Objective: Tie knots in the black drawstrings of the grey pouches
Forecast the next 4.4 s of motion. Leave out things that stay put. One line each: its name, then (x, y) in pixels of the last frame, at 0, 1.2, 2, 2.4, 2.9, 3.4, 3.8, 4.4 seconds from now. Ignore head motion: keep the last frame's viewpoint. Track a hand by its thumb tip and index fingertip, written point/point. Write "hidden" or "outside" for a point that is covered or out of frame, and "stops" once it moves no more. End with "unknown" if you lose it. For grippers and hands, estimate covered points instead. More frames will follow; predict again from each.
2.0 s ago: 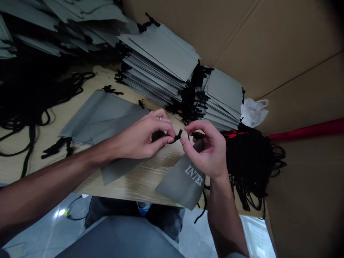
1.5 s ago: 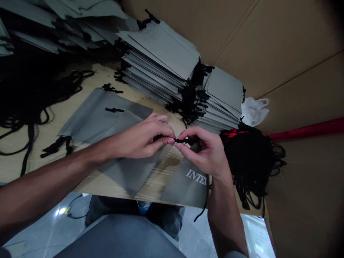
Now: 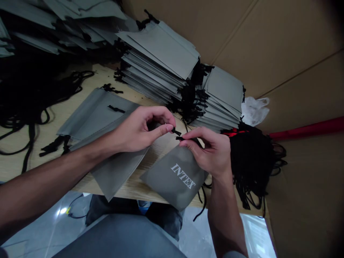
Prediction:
grey pouch with INTEX logo: (175, 176) (176, 178) (180, 176) (177, 181) (174, 182) (173, 197) (172, 200) (191, 189)
plain grey drawstring pouch: (119, 159) (122, 157) (124, 158) (127, 160) (129, 161) (129, 165) (124, 162) (145, 147)
left hand: (177, 129)/(176, 128) (176, 132)/(178, 134) (176, 136)/(174, 131) (166, 137)/(171, 137) (169, 141)/(164, 144) (169, 143)/(158, 153) (171, 145)/(163, 150) (154, 120)/(153, 124)
right hand: (179, 142)/(184, 140) (178, 142)/(190, 141) (174, 144)/(179, 130) (176, 140)/(177, 137) (171, 144)/(172, 140) (172, 145)/(177, 142) (174, 147)/(176, 143) (191, 138)/(193, 121)

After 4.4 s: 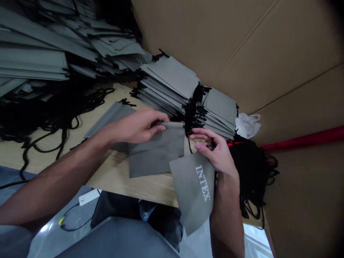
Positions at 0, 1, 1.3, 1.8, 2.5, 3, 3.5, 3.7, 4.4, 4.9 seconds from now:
grey pouch with INTEX logo: (193, 188) (154, 178) (155, 177) (158, 176) (152, 179) (149, 180) (152, 185) (151, 195) (148, 196) (186, 163)
plain grey drawstring pouch: (156, 150) (132, 131) (133, 131) (134, 133) (128, 131) (128, 126) (129, 128) (129, 128) (127, 127) (116, 121)
left hand: (165, 129)/(163, 132) (126, 120)/(117, 115) (126, 121)/(117, 113) (124, 113)/(119, 111) (120, 118)/(114, 111) (118, 112)/(109, 98) (121, 110)/(114, 106) (118, 107)/(109, 106) (119, 114)/(111, 108) (134, 102)/(125, 103)
right hand: (193, 145)/(195, 131) (151, 138)/(157, 128) (150, 138)/(156, 128) (152, 136)/(157, 127) (146, 137)/(153, 126) (147, 133)/(152, 140) (140, 143)/(148, 144) (130, 161)/(146, 144) (135, 155)/(142, 147) (180, 127)/(183, 125)

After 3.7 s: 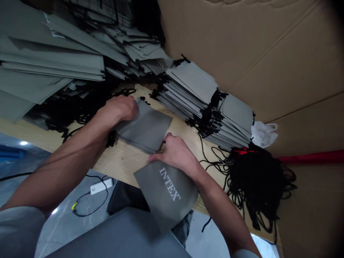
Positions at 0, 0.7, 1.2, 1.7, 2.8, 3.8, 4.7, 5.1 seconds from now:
grey pouch with INTEX logo: (166, 192) (163, 193) (200, 166) (219, 152) (196, 188) (203, 183) stops
plain grey drawstring pouch: (146, 127) (144, 126) (138, 120) stops
plain grey drawstring pouch: hidden hidden hidden (239, 110) (180, 148) (164, 162) (166, 165) (166, 165)
left hand: (139, 107)/(130, 105) (139, 113)/(132, 107) (158, 103)/(147, 104) (182, 122)/(175, 126) (187, 131)/(187, 119) (194, 143)/(198, 141) (196, 143)/(198, 142) (194, 146)/(198, 146)
right hand: (149, 158)/(162, 143) (152, 153)/(158, 146) (197, 130)/(199, 129) (232, 121)/(230, 116) (181, 154)/(184, 152) (200, 143)/(201, 142) (201, 145)/(200, 144) (201, 147)/(200, 146)

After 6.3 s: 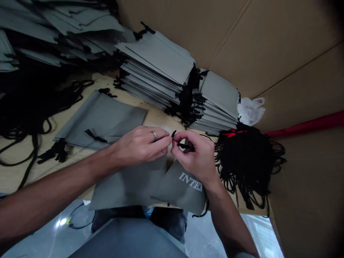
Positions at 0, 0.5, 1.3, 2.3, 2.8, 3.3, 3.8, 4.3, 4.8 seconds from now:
grey pouch with INTEX logo: (182, 185) (181, 186) (179, 184) (179, 186) (178, 189) (179, 186) (180, 191) (181, 192) (180, 183)
plain grey drawstring pouch: (132, 178) (133, 179) (135, 170) (133, 171) (125, 173) (124, 170) (124, 170) (121, 180) (117, 180)
left hand: (168, 143)/(167, 147) (167, 142)/(170, 145) (173, 140)/(175, 134) (167, 143)/(171, 139) (163, 143)/(158, 152) (166, 141)/(167, 141) (165, 139)/(156, 148) (166, 146)/(156, 155) (168, 138)/(161, 145)
right hand: (176, 143)/(174, 142) (177, 143)/(173, 141) (180, 137)/(180, 133) (171, 147)/(171, 139) (172, 148)/(175, 142) (177, 142)/(179, 137) (173, 149)/(175, 135) (171, 151)/(174, 146) (179, 144)/(180, 135)

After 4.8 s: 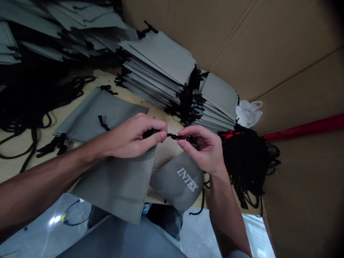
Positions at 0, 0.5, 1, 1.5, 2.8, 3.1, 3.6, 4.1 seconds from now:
plain grey drawstring pouch: (117, 176) (117, 170) (116, 168) (116, 170) (117, 170) stops
left hand: (168, 136)/(160, 144) (172, 141)/(176, 136) (172, 135)/(173, 130) (172, 135)/(175, 131) (171, 140)/(177, 138) (171, 141)/(176, 139) (171, 141)/(177, 139) (171, 141)/(169, 133)
right hand: (179, 142)/(180, 134) (177, 140)/(176, 135) (183, 137)/(176, 134) (175, 144)/(180, 141) (178, 144)/(187, 146) (175, 145)/(188, 147) (175, 145)/(188, 147) (182, 142)/(181, 136)

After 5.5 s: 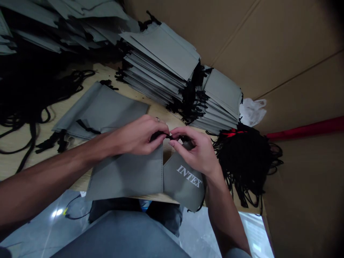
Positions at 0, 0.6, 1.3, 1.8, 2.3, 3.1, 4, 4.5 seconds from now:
grey pouch with INTEX logo: (184, 179) (179, 177) (178, 184) (177, 182) (179, 183) (179, 180) (179, 178) (176, 180)
plain grey drawstring pouch: (128, 168) (121, 164) (120, 167) (120, 165) (123, 167) (127, 160) (124, 158) (122, 160)
left hand: (164, 137)/(167, 140) (160, 137)/(159, 142) (159, 137)/(151, 141) (161, 136)/(153, 144) (160, 133)/(149, 142) (160, 134)/(151, 142) (169, 138)/(173, 134) (166, 137)/(169, 137)
right hand: (172, 141)/(170, 134) (171, 140)/(169, 139) (169, 144)/(170, 139) (170, 144)/(168, 141) (169, 144)/(169, 137) (176, 141)/(170, 145) (176, 138)/(174, 144) (172, 139)/(171, 144)

